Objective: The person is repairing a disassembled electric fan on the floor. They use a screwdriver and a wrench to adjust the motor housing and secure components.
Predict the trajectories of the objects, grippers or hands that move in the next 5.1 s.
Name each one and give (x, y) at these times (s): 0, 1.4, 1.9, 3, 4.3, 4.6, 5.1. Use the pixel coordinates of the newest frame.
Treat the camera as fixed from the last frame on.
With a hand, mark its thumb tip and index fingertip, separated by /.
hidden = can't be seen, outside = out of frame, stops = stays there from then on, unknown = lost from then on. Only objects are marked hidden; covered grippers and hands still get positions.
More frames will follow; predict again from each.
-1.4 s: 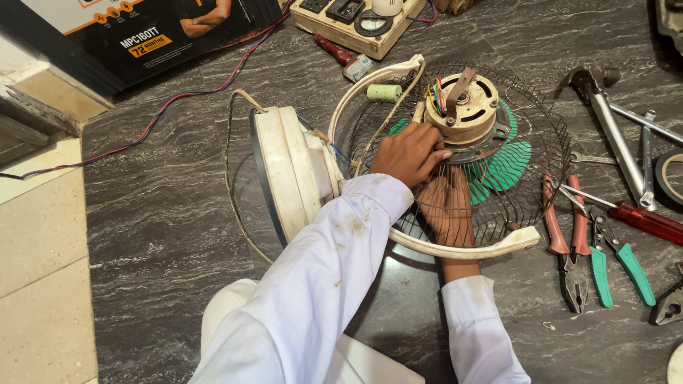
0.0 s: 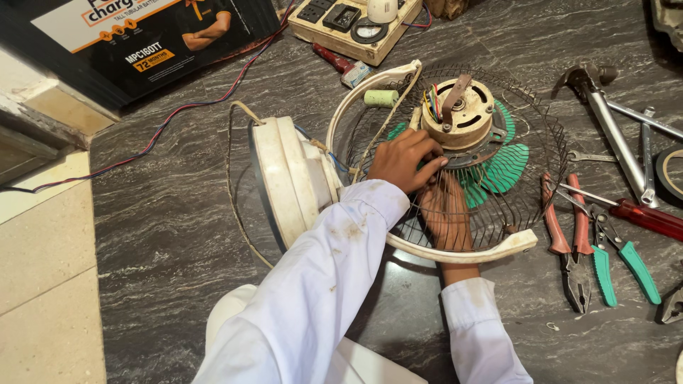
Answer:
electric fan with green blades, wire guard and cream base: (461, 137) (449, 128) (453, 129) (468, 127) (450, 153) (447, 158) (433, 175)
small silver open-ended wrench: (575, 204) (575, 204) (575, 204) (576, 188) (460, 317) stops
left hand: (445, 162)/(433, 155) (547, 181)/(540, 171) (488, 121)/(491, 96) (492, 128)/(451, 74) (474, 157)/(441, 103) (454, 170)/(447, 110) (420, 188)/(450, 131)
right hand: (447, 167)/(438, 163) (572, 193)/(565, 188) (605, 187)/(608, 180) (586, 184)/(615, 176) (508, 168)/(532, 163) (531, 135)/(551, 139) (502, 171)/(534, 172)

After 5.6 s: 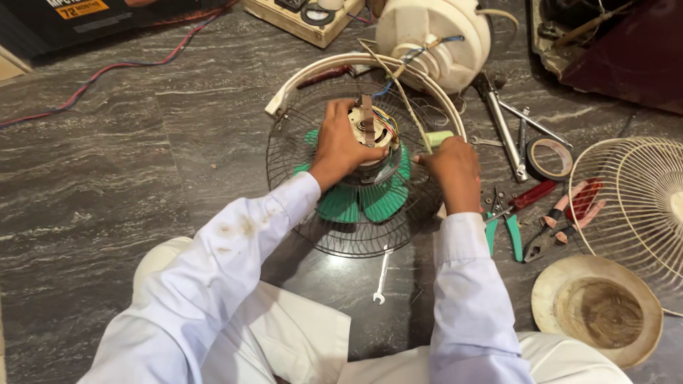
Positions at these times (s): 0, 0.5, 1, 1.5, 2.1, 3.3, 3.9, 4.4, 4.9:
electric fan with green blades, wire guard and cream base: (366, 147) (353, 137) (352, 138) (361, 138) (363, 132) (361, 137) (364, 138) (367, 140) (368, 143)
small silver open-ended wrench: (383, 275) (383, 275) (383, 275) (383, 275) (393, 292) hidden hidden (396, 185) (417, 161)
left hand: (382, 150)/(351, 101) (349, 145)/(357, 88) (378, 130)/(380, 116) (392, 115)/(391, 102) (396, 97)/(395, 92) (397, 105)/(397, 82) unknown
right hand: (414, 160)/(448, 151) (404, 140)/(410, 133) (411, 127)/(420, 117) (401, 188)/(411, 187) (394, 292)/(370, 280) (379, 268)/(378, 247) (374, 278)/(376, 261) (389, 180)/(390, 187) (414, 153)/(415, 168)

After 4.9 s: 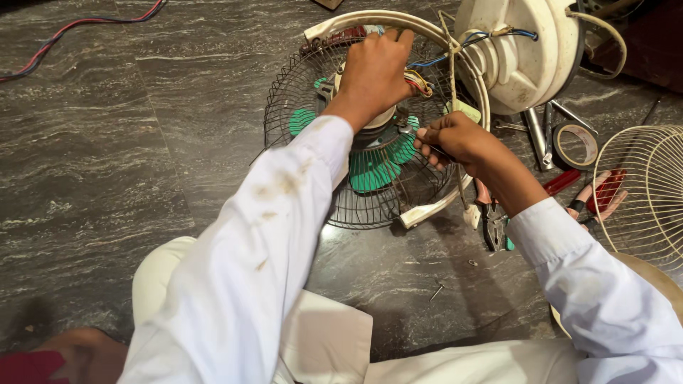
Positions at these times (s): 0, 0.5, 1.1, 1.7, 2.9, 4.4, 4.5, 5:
small silver open-ended wrench: (425, 141) (429, 130) (430, 115) (414, 133) (402, 149) (401, 127) (403, 124) (408, 134)
left hand: (420, 85)/(404, 46) (419, 85)/(401, 53) (424, 83)/(405, 40) (417, 79)/(410, 37) (416, 92)/(410, 63) (404, 90)/(411, 54) (401, 86)/(408, 30) (403, 95)/(392, 63)
right hand: (420, 132)/(420, 147) (428, 123)/(425, 129) (416, 118)/(426, 114) (425, 156)/(423, 144) (404, 150)/(412, 150) (394, 148)/(398, 128) (403, 150)/(402, 132) (401, 145)/(414, 133)

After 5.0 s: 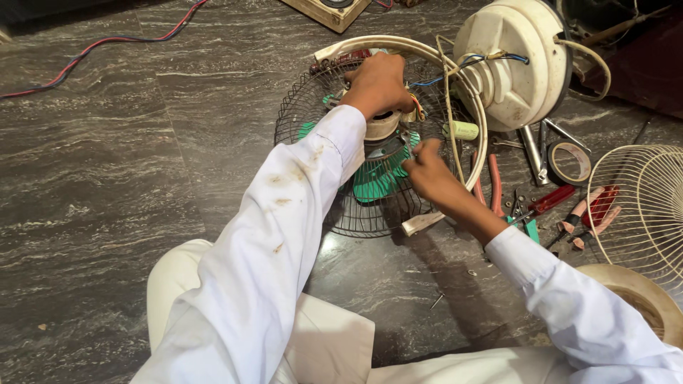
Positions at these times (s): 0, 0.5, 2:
left hand: (406, 113)/(395, 83) (406, 113)/(397, 89) (399, 108)/(394, 101)
right hand: (402, 160)/(416, 149) (403, 146)/(397, 157) (417, 147)/(423, 158)

